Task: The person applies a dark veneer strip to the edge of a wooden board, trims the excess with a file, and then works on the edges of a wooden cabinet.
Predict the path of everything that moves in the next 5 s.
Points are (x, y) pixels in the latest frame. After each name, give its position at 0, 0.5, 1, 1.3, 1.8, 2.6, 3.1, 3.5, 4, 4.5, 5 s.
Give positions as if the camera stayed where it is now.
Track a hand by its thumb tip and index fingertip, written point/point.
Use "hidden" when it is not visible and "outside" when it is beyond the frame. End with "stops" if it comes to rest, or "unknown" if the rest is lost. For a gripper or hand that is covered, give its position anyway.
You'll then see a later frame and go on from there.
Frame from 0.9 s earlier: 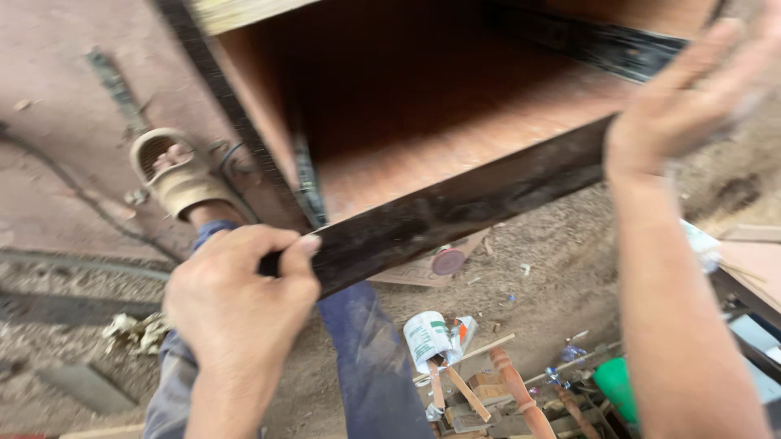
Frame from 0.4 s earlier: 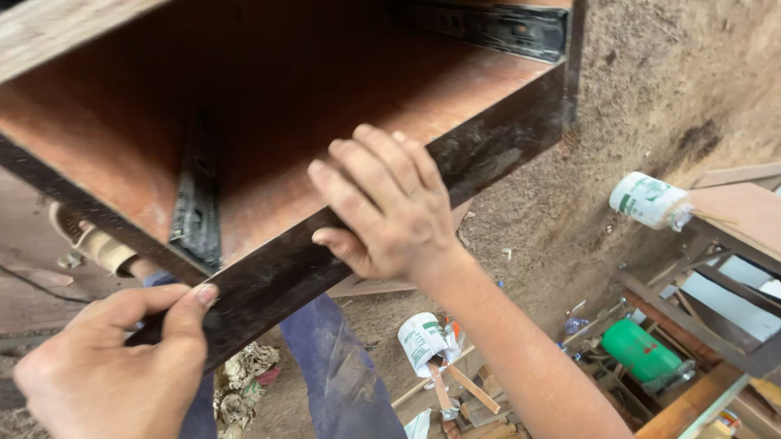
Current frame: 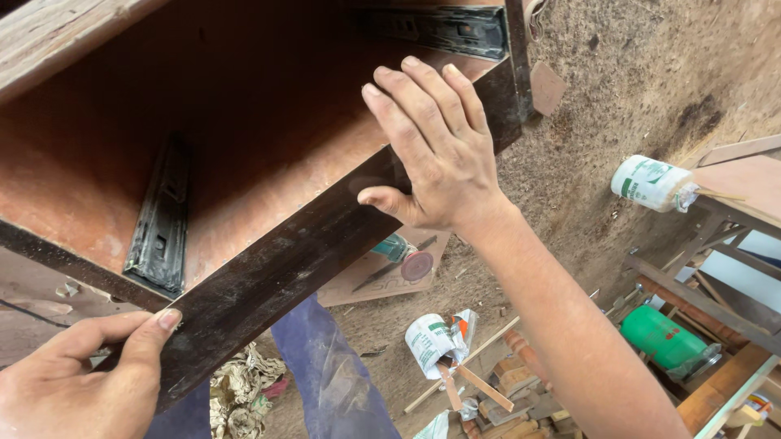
dark veneer strip: (320, 240) (317, 239) (320, 228) (325, 223) (341, 201) (348, 218) (330, 217) (334, 213) (317, 220) (318, 231) (309, 244)
left hand: (158, 312)/(152, 314) (147, 322)/(138, 320) (144, 316)/(134, 313) (154, 321)/(111, 307) (395, 229)/(391, 178) (386, 210)/(387, 171) (272, 311)/(220, 243) (231, 332)/(189, 300) (231, 334)/(190, 305) (229, 336)/(192, 308) (245, 353)/(196, 317)
right hand: (355, 196)/(369, 91) (355, 199)/(373, 113) (365, 188)/(382, 96) (510, 125)/(556, 108) (519, 119)/(514, 133) (413, 148)/(459, 93) (410, 116)/(448, 52) (404, 113)/(442, 58) (406, 114)/(436, 54) (402, 112)/(437, 50) (401, 128)/(432, 69)

